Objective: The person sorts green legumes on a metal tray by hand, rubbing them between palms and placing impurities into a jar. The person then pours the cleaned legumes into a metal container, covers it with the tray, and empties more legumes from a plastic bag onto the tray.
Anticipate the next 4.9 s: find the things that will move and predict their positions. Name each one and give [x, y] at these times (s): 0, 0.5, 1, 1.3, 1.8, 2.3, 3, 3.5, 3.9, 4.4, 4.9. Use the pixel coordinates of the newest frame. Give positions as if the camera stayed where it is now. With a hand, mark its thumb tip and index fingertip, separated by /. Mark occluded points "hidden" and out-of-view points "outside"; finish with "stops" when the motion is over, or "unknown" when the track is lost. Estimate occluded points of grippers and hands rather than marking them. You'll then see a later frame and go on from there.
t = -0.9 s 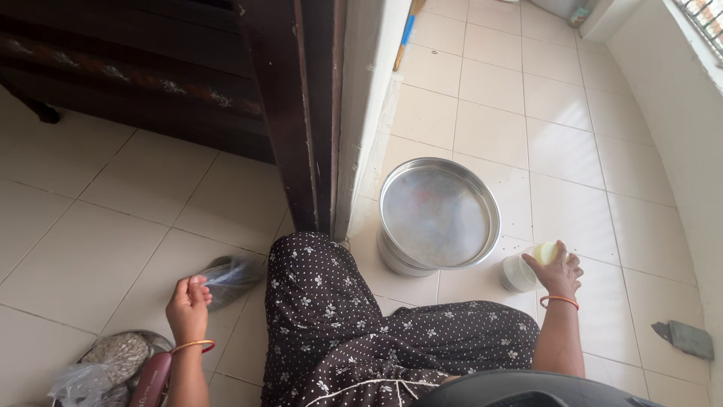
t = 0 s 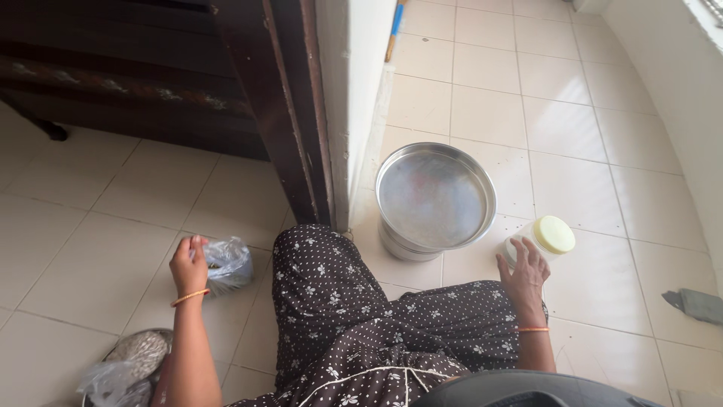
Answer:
clear plastic bag of green legumes: [226, 266] [341, 248] [420, 208] [438, 189] [487, 181] [494, 194] [503, 191] [512, 190] [518, 186] [509, 195] [493, 204]
left hand: [195, 236]/[199, 239] [319, 158]/[329, 166] [439, 107]/[444, 120] [469, 76]/[479, 90] [481, 158]/[489, 126] [457, 173]/[452, 158] [459, 170]/[462, 164] [468, 169]/[470, 162] [475, 162]/[482, 152] [481, 158]/[506, 139] [498, 164]/[521, 141]
right hand: [497, 257]/[513, 239] [428, 253]/[449, 245] [447, 246]/[452, 239] [447, 223]/[440, 197] [542, 200]/[506, 174] [512, 207]/[539, 185] [533, 202]/[557, 176] [545, 201]/[568, 174] [551, 198]/[577, 174] [543, 208]/[560, 199] [522, 213]/[542, 207]

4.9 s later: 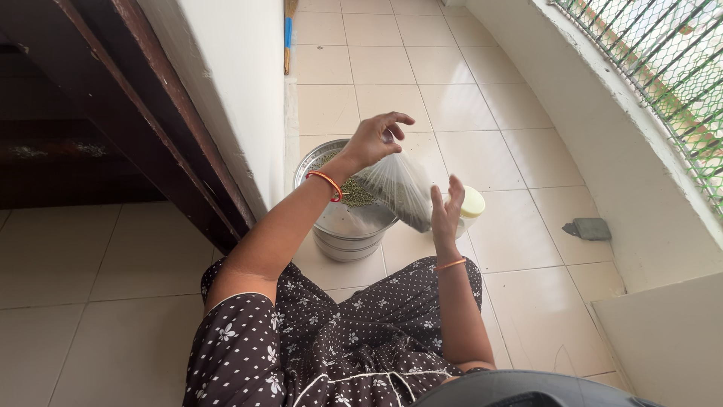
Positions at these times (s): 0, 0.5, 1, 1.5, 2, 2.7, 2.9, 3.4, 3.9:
clear plastic bag of green legumes: [403, 189] [395, 192] [405, 192] [431, 209] [445, 212] [435, 232] [419, 240] [436, 247] [436, 247]
left hand: [399, 151]/[412, 125] [391, 152]/[396, 130] [375, 161]/[375, 160] [419, 168]/[419, 168] [442, 178]/[445, 172] [444, 210]/[446, 206] [418, 205]/[417, 202] [370, 334]/[362, 329] [413, 351]/[421, 337]
right hand: [435, 189]/[450, 179] [399, 168]/[395, 165] [423, 164]/[415, 167] [457, 176]/[443, 177] [471, 181]/[459, 182] [445, 222]/[455, 212] [420, 246]/[418, 239] [381, 277]/[377, 271] [367, 324]/[365, 318]

